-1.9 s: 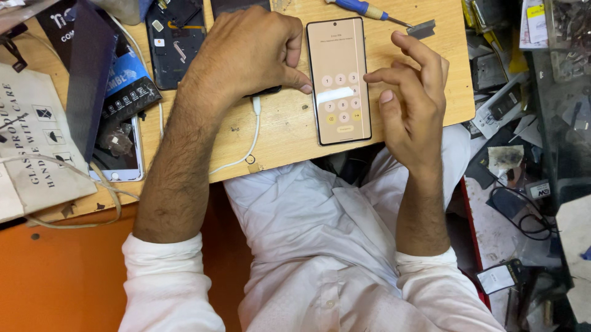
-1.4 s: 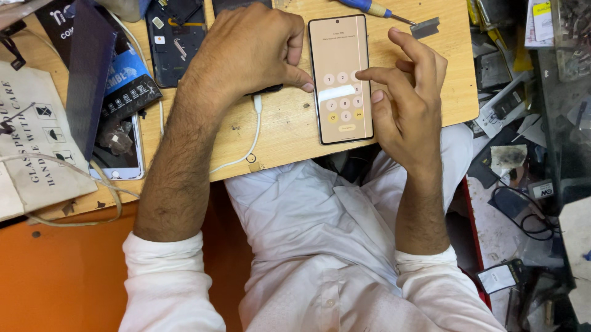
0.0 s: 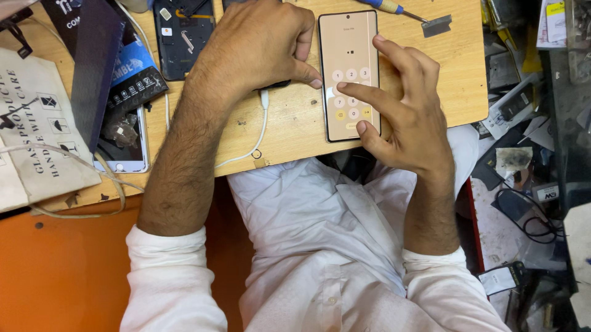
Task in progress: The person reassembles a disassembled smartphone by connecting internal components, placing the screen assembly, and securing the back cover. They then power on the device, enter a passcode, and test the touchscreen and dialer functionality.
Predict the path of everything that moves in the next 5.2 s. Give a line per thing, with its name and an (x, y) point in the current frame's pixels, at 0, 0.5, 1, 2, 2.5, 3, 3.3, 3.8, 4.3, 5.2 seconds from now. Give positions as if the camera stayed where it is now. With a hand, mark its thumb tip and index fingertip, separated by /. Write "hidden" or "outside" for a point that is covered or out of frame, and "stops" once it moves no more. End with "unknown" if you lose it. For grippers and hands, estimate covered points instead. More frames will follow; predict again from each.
right hand: (358, 124)/(345, 92) (374, 113)/(366, 91) (387, 100)/(380, 98) (382, 104)/(377, 101) (358, 124)/(347, 94) (389, 96)/(371, 75) (374, 110)/(362, 90) (393, 100)/(381, 98) (383, 106)/(375, 104) (396, 98)/(385, 101)

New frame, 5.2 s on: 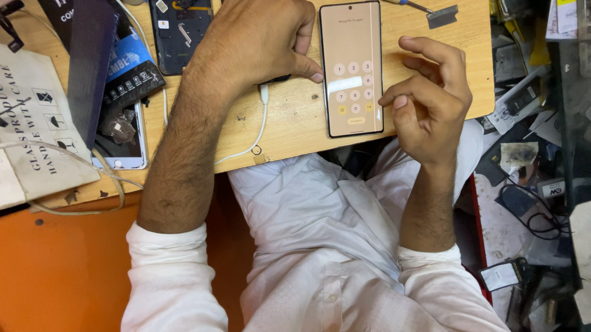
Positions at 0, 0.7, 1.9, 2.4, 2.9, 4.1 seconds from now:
left hand: (319, 80)/(288, 53) (329, 21)/outside unknown
right hand: (396, 93)/(386, 96) (393, 73)/(398, 69) (485, 235)/(490, 229) (543, 319)/(550, 325) outside outside

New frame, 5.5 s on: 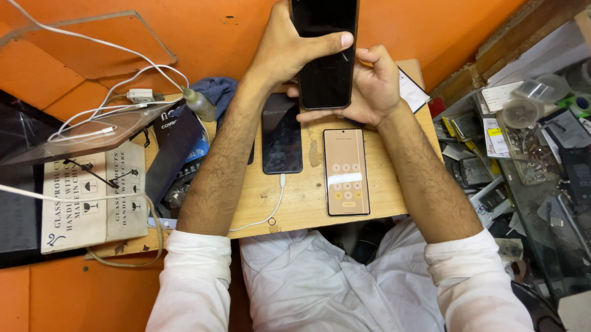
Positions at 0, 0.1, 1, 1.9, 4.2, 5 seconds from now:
black smartphone with cracked screen: (325, 48) (326, 50) (328, 55) (327, 61) (335, 76) (326, 81)
white charging cable: (277, 207) (277, 207) (277, 207) (277, 207) (283, 200) (294, 167)
left hand: (345, 40)/(330, 20) (343, 38)/(333, 23) (351, 32)/(342, 35) (342, 41)/(338, 48) (292, 186)/(276, 189) (312, 148)/(302, 137)
right hand: (361, 48)/(304, 52) (363, 46)/(305, 52) (364, 43)/(305, 58) (361, 43)/(305, 61) (398, 44)/(336, 37) (349, 58)/(335, 63)

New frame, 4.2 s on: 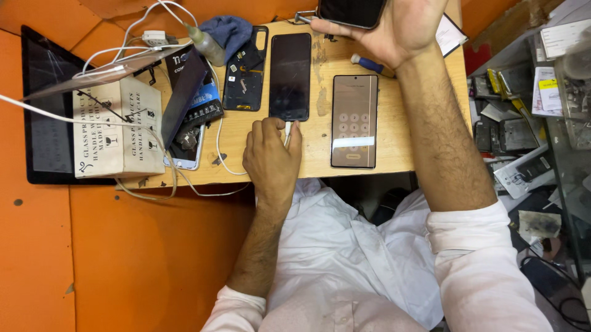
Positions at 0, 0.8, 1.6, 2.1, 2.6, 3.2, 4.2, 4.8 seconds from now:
black smartphone with cracked screen: (352, 10) (334, 10) (337, 5) (330, 8) (328, 9) outside outside outside
white charging cable: (287, 138) (288, 93) (302, 55) (301, 54) (297, 55) (297, 60) (310, 62) (313, 59)
left hand: (298, 126)/(282, 128) (310, 78)/(299, 66) (321, 35)/(308, 21) (320, 37)/(309, 23) (318, 35)/(306, 23) (322, 35)/(311, 25) (329, 37)/(318, 35) (332, 37)/(324, 37)

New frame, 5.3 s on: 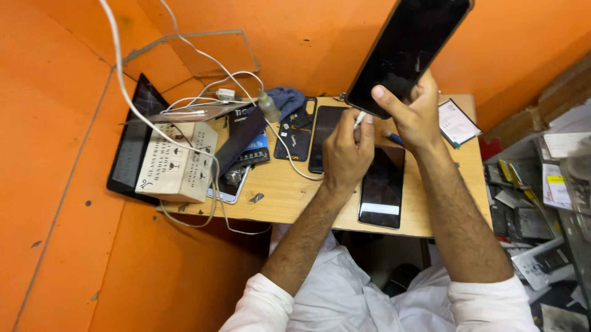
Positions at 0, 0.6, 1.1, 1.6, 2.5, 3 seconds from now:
black smartphone with cracked screen: (408, 51) (408, 65) (409, 70) (399, 83) (315, 120) (320, 131)
white charging cable: (356, 127) (359, 133) (360, 135) (360, 151) (318, 202) (318, 202)
left hand: (370, 117)/(364, 116) (373, 121)/(367, 121) (377, 123)/(368, 121) (366, 163)/(351, 156) (287, 196)/(278, 196) (277, 193)/(269, 199)
right hand: (376, 88)/(389, 60) (378, 95)/(390, 63) (382, 94)/(393, 66) (396, 83)/(398, 59) (339, 123)/(327, 104) (338, 145)/(333, 125)

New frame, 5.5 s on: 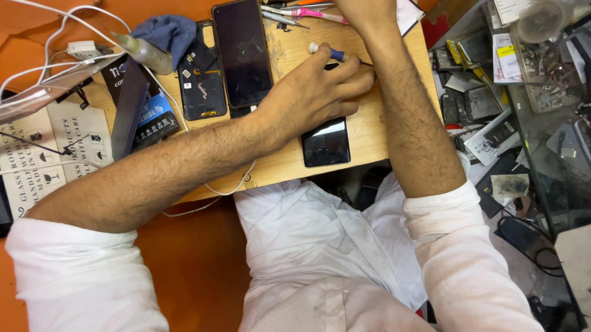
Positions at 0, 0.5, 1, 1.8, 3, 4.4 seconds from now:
left hand: (319, 107)/(352, 95) (267, 64)/(277, 46) (242, 49)/(247, 40) (261, 61)/(261, 57) (262, 65)/(264, 62) (264, 67)/(266, 63)

